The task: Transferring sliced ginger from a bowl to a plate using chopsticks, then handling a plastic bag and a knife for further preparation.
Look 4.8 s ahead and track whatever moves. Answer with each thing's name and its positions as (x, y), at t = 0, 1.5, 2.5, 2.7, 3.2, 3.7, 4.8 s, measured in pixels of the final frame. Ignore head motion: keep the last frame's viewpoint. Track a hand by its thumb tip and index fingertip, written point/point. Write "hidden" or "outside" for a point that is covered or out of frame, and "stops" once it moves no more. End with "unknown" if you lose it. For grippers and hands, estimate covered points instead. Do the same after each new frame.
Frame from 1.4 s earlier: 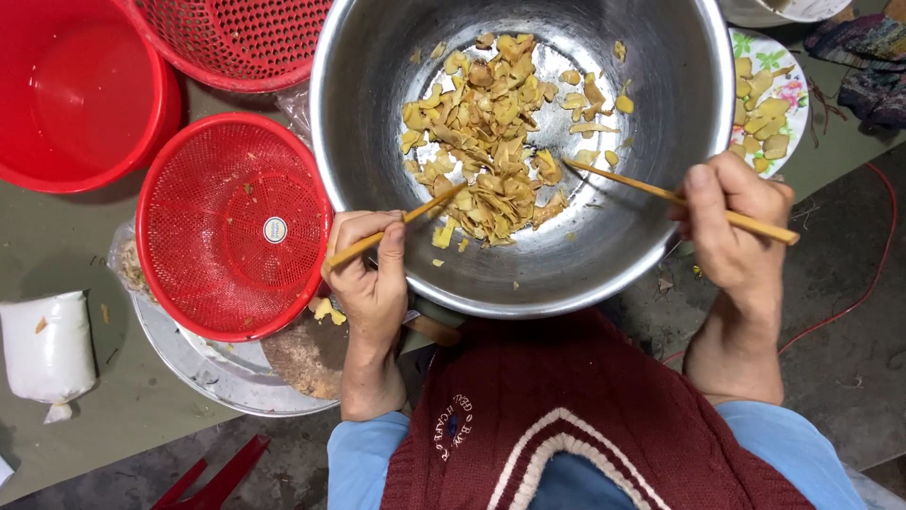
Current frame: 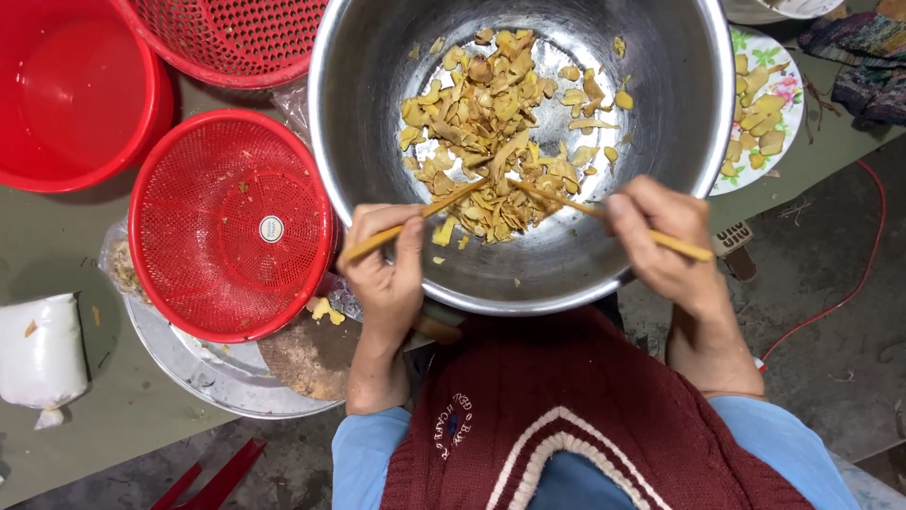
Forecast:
wooden chopstick: (416, 218) (357, 179) (427, 179) (390, 189) (403, 178) (407, 170) (408, 188)
wooden chopstick: (612, 218) (674, 185) (606, 188) (643, 187) (635, 183) (626, 186) (615, 188)
left hand: (417, 215)/(422, 215) (363, 171)/(368, 172) (437, 176)/(444, 174) (396, 185)/(397, 183) (404, 180)/(411, 180) (418, 168)/(418, 167) (421, 181)/(428, 173)
right hand: (615, 198)/(613, 229) (683, 157)/(675, 188) (603, 169)/(598, 191) (660, 163)/(642, 180) (638, 161)/(621, 186) (639, 163)/(621, 187) (586, 171)/(589, 192)

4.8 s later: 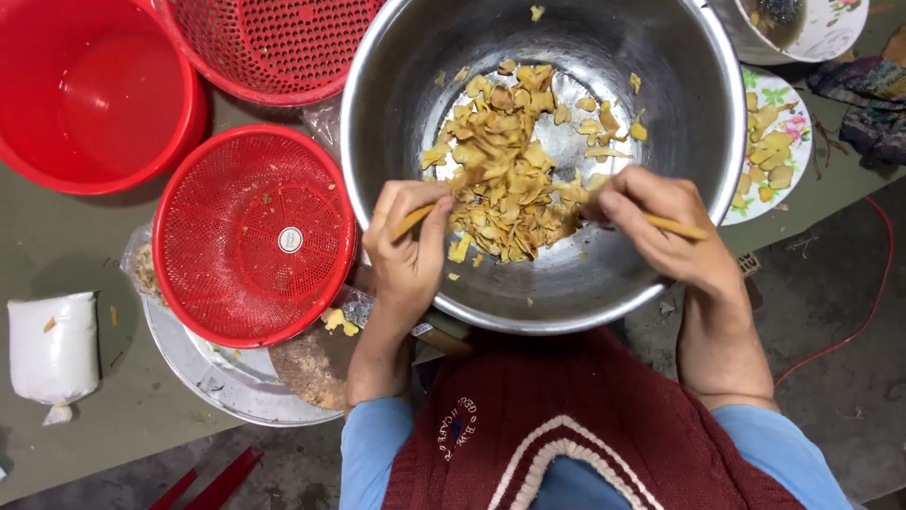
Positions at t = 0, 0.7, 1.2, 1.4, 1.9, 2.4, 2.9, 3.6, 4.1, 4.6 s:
wooden chopstick: (432, 205) (407, 225) (412, 236) (449, 221) (444, 168) (433, 170) (428, 221) (416, 249) (436, 231) (421, 230)
wooden chopstick: (630, 214) (687, 199) (713, 247) (636, 231) (627, 216) (620, 219) (581, 192) (682, 223) (638, 222) (642, 225)
pile of ginger slices: (507, 163) (505, 176) (508, 182) (507, 178) (517, 179) (513, 182) (503, 197) (510, 190) (509, 191) (505, 177)
left hand: (445, 199)/(451, 192) (423, 208)/(430, 204) (418, 237)/(422, 232) (461, 216)/(467, 214) (462, 162)/(464, 157) (446, 158)/(451, 163) (428, 229)/(431, 222) (410, 253)/(415, 248) (432, 235)/(437, 230) (428, 228)/(431, 225)
right hand: (602, 196)/(604, 217) (694, 174)/(666, 195) (727, 216)/(710, 250) (637, 205)/(623, 228) (612, 189)/(608, 215) (607, 202)/(604, 226) (564, 198)/(566, 204) (684, 192)/(657, 212) (634, 194)/(617, 218) (634, 195)/(617, 219)

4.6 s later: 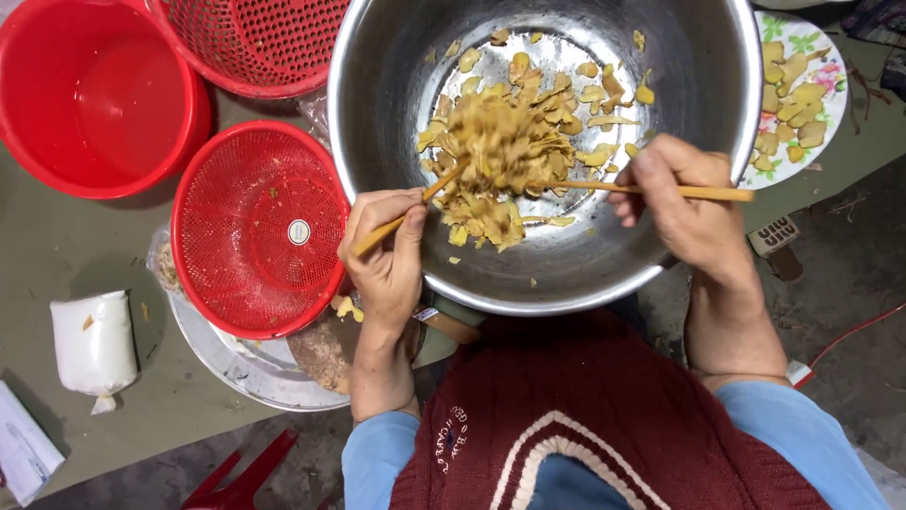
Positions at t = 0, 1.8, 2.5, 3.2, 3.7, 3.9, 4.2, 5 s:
wooden chopstick: (411, 208) (826, 243) (767, 219) (852, 271) (853, 260) (716, 237) (713, 204) (620, 214)
wooden chopstick: (648, 190) (831, 241) (776, 219) (861, 277) (871, 270) (738, 251) (729, 210) (626, 199)
floral plate: (781, 101) (781, 101) (770, 103) (880, 141) (771, 215) (539, 203) (420, 192) (379, 208)
pile of ginger slices: (504, 149) (524, 139) stops
left hand: (417, 205)/(421, 203) (478, 244)/(475, 233) (491, 263)/(487, 251) (511, 264)/(509, 247) (547, 309)/(542, 203) (432, 266)/(368, 193) (326, 271)/(319, 226) (322, 287)/(310, 243)
right hand: (637, 157)/(622, 185) outside/(905, 192) (793, 156)/(790, 165) (883, 223)/(894, 223) (857, 226)/(839, 201) (687, 212)/(658, 183) (730, 162)/(679, 165) (673, 238)/(630, 200)

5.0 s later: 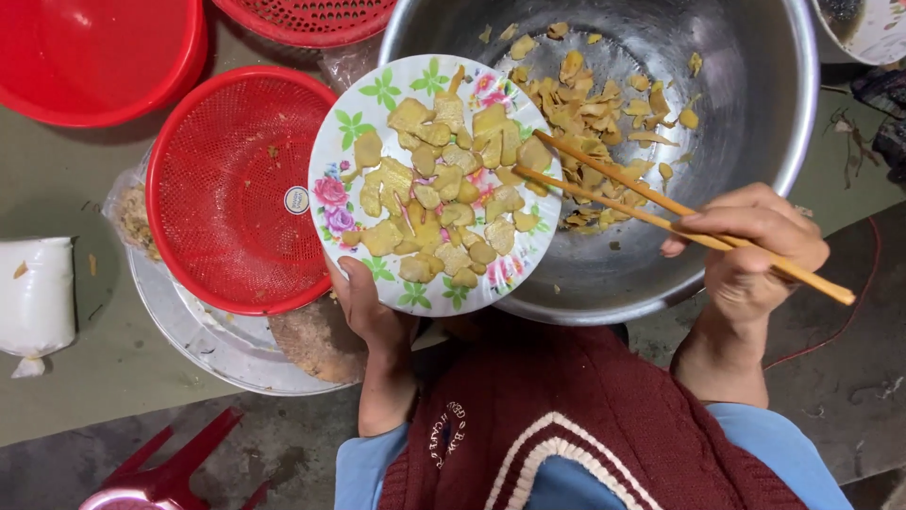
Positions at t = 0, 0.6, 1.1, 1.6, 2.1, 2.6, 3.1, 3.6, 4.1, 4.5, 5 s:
wooden chopstick: (682, 229) (695, 219) (636, 210) (674, 197) (691, 209) (686, 209) (713, 208) (664, 220) (736, 207) (731, 245) (677, 266)
wooden chopstick: (692, 215) (725, 212) (649, 190) (684, 189) (701, 201) (696, 203) (725, 200) (682, 205) (751, 201) (745, 238) (684, 261)
right hand: (746, 261)/(688, 216) (780, 238)/(724, 216) (666, 200)/(654, 196) (743, 196)/(690, 189) (746, 199)/(710, 201) (734, 203)/(708, 199) (786, 203)/(752, 204) (707, 212)/(690, 203) (847, 206)/(778, 204) (807, 266)/(731, 248) (693, 278)/(672, 264)

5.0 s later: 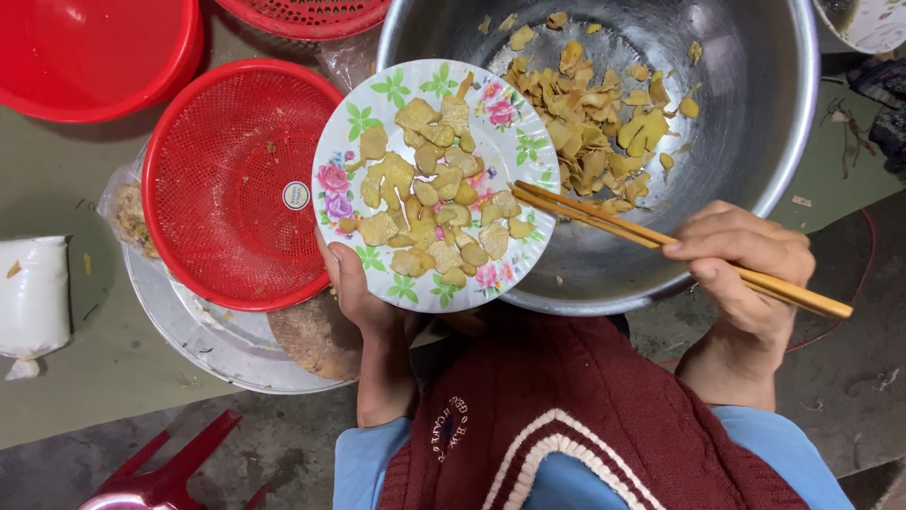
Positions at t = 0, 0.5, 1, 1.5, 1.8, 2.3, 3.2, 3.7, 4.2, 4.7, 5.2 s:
wooden chopstick: (677, 251) (729, 258) (665, 212) (649, 208) (725, 205) (596, 182) (596, 173) (595, 170) (660, 221) (691, 259) (714, 267)
wooden chopstick: (684, 246) (735, 248) (677, 202) (657, 198) (748, 200) (601, 172) (604, 166) (600, 164) (668, 210) (723, 253) (723, 262)
floral plate: (435, 186) (436, 181) (443, 182) (455, 181) (456, 181) (447, 182) (443, 181) (445, 180) (447, 177) (444, 181) (441, 182)
left hand: (334, 246)/(324, 199) (335, 244)/(323, 199) (340, 244)/(325, 212) (355, 239)/(335, 213) (359, 239)/(339, 209) (339, 234)/(341, 196) (351, 236)/(332, 190) (351, 238)/(341, 190) (349, 234)/(330, 196) (342, 241)/(328, 200) (343, 238)/(334, 193)
right hand: (694, 262)/(671, 250) (786, 264)/(733, 245) (689, 210)/(657, 193) (669, 191)/(640, 189) (772, 189)/(736, 187) (587, 189)/(587, 168) (595, 181)/(593, 163) (589, 174)/(590, 165) (671, 224)/(646, 208) (704, 262)/(706, 243) (726, 263)/(711, 254)

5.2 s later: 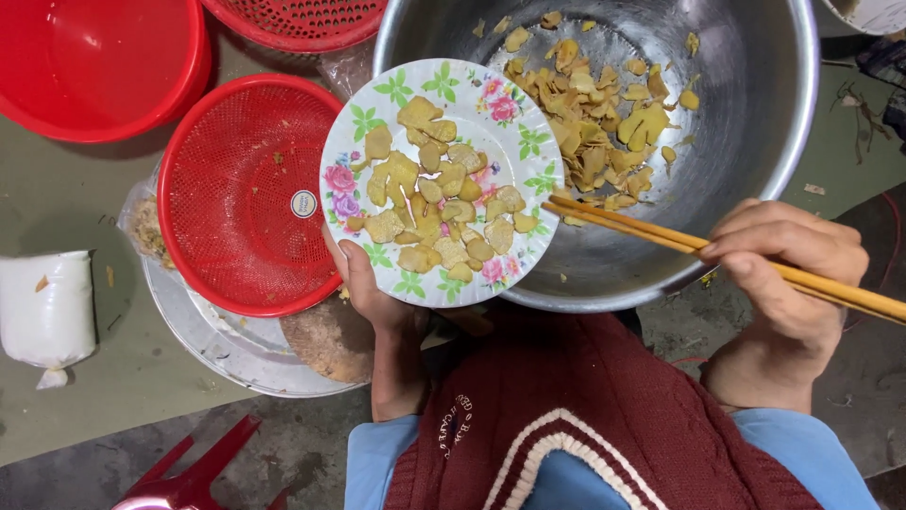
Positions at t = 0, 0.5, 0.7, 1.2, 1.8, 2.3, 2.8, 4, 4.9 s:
wooden chopstick: (719, 258) (671, 254) (646, 241) (643, 231) (635, 250) (642, 252) (655, 253) (697, 219) (690, 243)
wooden chopstick: (728, 252) (693, 251) (659, 234) (649, 222) (643, 243) (649, 244) (664, 247) (707, 212) (708, 240)
right hand: (731, 254)/(716, 244) (659, 262)/(663, 249) (635, 251)/(635, 233) (658, 230)/(630, 218) (629, 252)/(621, 237) (636, 256)/(619, 238) (666, 253)/(636, 243) (736, 212)/(699, 208) (701, 239)/(678, 240)

